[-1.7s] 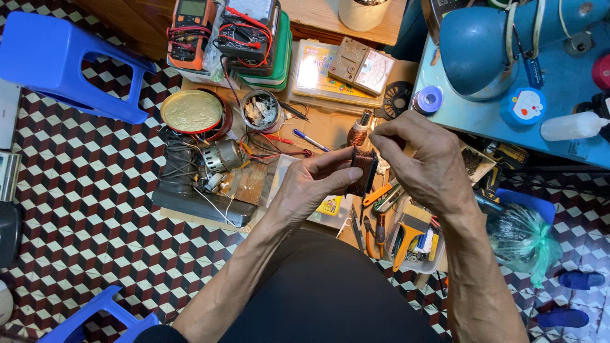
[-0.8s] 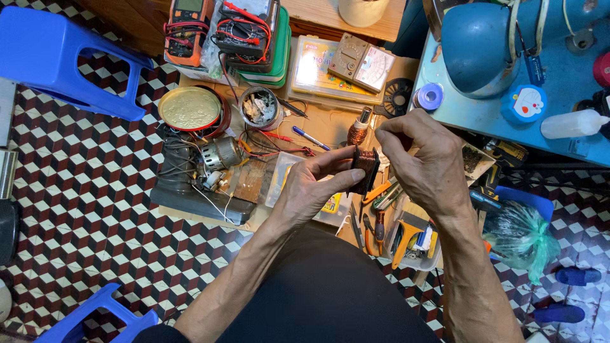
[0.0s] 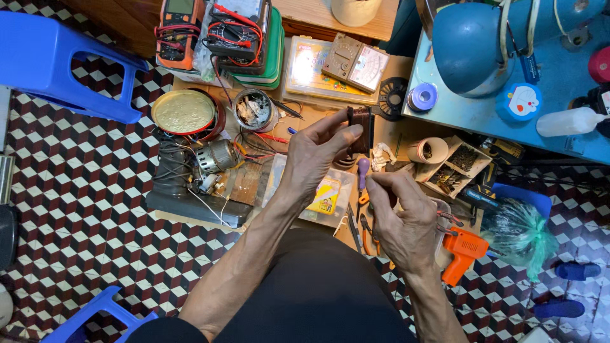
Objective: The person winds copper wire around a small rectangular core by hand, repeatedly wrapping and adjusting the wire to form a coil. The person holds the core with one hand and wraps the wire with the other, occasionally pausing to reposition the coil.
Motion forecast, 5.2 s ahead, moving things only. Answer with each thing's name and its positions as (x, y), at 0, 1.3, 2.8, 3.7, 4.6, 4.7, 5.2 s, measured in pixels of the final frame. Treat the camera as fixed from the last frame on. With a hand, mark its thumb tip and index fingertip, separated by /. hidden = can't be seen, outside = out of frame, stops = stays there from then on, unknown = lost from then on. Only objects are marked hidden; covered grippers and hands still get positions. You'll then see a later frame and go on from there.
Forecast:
black rectangular bobbin wound with copper wire: (360, 130) (358, 171) (361, 130) (361, 173) (361, 169) (360, 168) (364, 137)
left hand: (353, 131)/(355, 113) (348, 172)/(353, 150) (352, 132)/(357, 112) (350, 174)/(356, 152) (354, 174)/(356, 150) (353, 172)/(354, 148) (355, 136)/(357, 120)
right hand: (368, 183)/(370, 180) (370, 136)/(369, 130) (364, 185)/(368, 181) (368, 131)/(370, 129) (370, 140)/(375, 135) (369, 143)/(374, 138) (366, 176)/(371, 174)

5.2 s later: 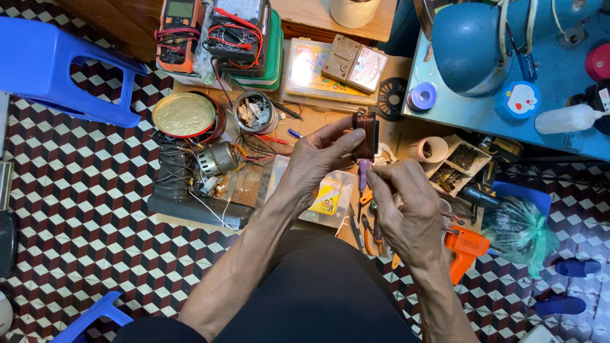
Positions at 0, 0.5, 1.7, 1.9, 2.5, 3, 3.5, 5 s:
black rectangular bobbin wound with copper wire: (365, 136) (374, 131) (368, 175) (368, 174) (368, 168) (373, 144) (376, 147) (368, 174)
left hand: (356, 136)/(358, 120) (362, 132)/(368, 113) (358, 179)/(361, 156) (357, 176)/(362, 156) (359, 173)/(359, 150) (363, 145)/(368, 129) (364, 147)/(367, 130) (359, 180)/(359, 155)
right hand: (369, 175)/(373, 173) (371, 181)/(373, 178) (378, 124)/(378, 120) (378, 125)/(381, 120) (380, 142)/(383, 137) (375, 184)/(377, 179) (374, 185)/(378, 183) (384, 130)/(385, 123)

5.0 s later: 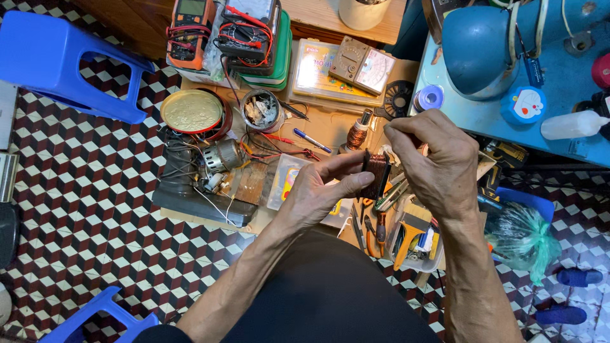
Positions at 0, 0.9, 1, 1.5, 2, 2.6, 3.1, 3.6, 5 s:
black rectangular bobbin wound with copper wire: (375, 175) (372, 163) (372, 161) (372, 161) (374, 160) (386, 153) (384, 144) (385, 146) (366, 167)
left hand: (366, 181)/(365, 156) (365, 177)/(364, 148) (364, 178)/(362, 148) (367, 179)/(366, 152) (367, 177)/(366, 152) (377, 152)/(377, 136) (374, 145)/(377, 126) (373, 146)/(380, 130) (359, 169)/(360, 149)
right hand: (392, 131)/(393, 125) (383, 173)/(385, 167) (383, 177)/(384, 172) (390, 176)/(390, 176) (386, 179)/(389, 178) (387, 191)/(389, 189) (380, 184)/(384, 184) (377, 183)/(377, 181) (382, 148)/(383, 144)

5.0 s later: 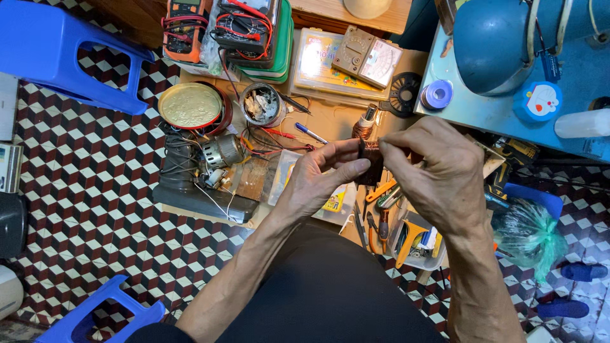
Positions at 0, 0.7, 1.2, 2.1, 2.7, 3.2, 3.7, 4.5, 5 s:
black rectangular bobbin wound with copper wire: (370, 164) (382, 140) (380, 141) (370, 174) (369, 174) (368, 147) (373, 143) (376, 154) (369, 176)
left hand: (362, 167)/(364, 144) (368, 141)/(374, 123) (364, 143)/(371, 125) (356, 179)/(362, 152) (360, 181)/(361, 154) (356, 149)/(360, 136) (358, 143)/(367, 130) (362, 153)/(371, 137) (357, 178)/(365, 152)
right hand: (387, 146)/(388, 142) (382, 193)/(381, 185) (379, 190)/(376, 186) (387, 125)/(388, 117) (377, 135)/(381, 128) (370, 183)/(372, 176) (371, 193)/(374, 190) (376, 186)/(371, 181) (380, 139)/(381, 131)

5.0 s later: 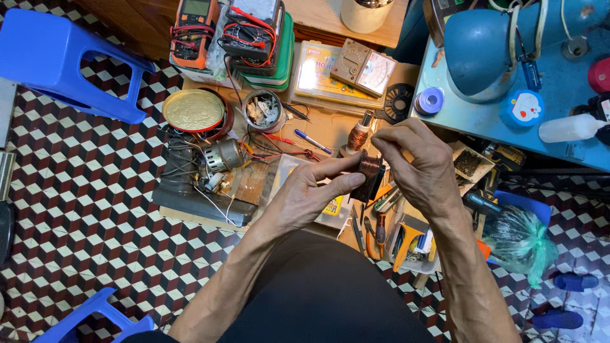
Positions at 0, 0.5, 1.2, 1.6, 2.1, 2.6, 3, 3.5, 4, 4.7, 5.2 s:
black rectangular bobbin wound with copper wire: (367, 178) (365, 177) (366, 172) (363, 164) (368, 144) (370, 147) (374, 151) (361, 173) (340, 175) (347, 172) (346, 175)
left hand: (356, 179)/(363, 156) (355, 180)/(361, 157) (359, 180)/(361, 153) (362, 172)/(360, 147) (355, 143)/(360, 134) (354, 145)/(361, 138) (357, 147)/(372, 140) (343, 160)/(364, 165) (333, 162)/(351, 166) (323, 144)/(352, 167) (326, 172)/(343, 167)
right hand: (377, 144)/(377, 136) (376, 144)/(377, 140) (375, 147)/(377, 141) (376, 154)/(380, 149) (374, 186)/(375, 181) (370, 193)/(371, 190) (373, 192)/(373, 188) (376, 188)/(376, 183) (355, 186)/(369, 158) (362, 181)/(359, 171) (362, 181)/(361, 178)

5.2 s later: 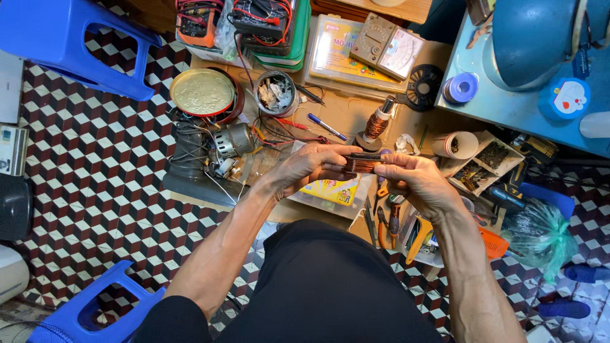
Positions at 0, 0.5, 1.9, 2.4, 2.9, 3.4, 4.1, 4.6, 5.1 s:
black rectangular bobbin wound with copper wire: (362, 163) (353, 164) (333, 183) (340, 180) (342, 172) (350, 177) (355, 185) (352, 167) (354, 161)
left hand: (342, 159)/(360, 153) (354, 173)/(359, 163) (336, 193)/(342, 177) (342, 191)/(345, 174) (349, 191)/(353, 159) (345, 170)/(357, 161) (353, 193)/(360, 181) (351, 168)/(355, 160) (352, 157)/(357, 150)
right hand: (379, 170)/(378, 165) (371, 173)/(371, 169) (361, 182)/(356, 171) (366, 172)/(359, 158) (375, 160)/(370, 144) (378, 156)/(375, 141) (373, 170)/(370, 151) (369, 178)/(366, 168) (366, 174)/(361, 172)

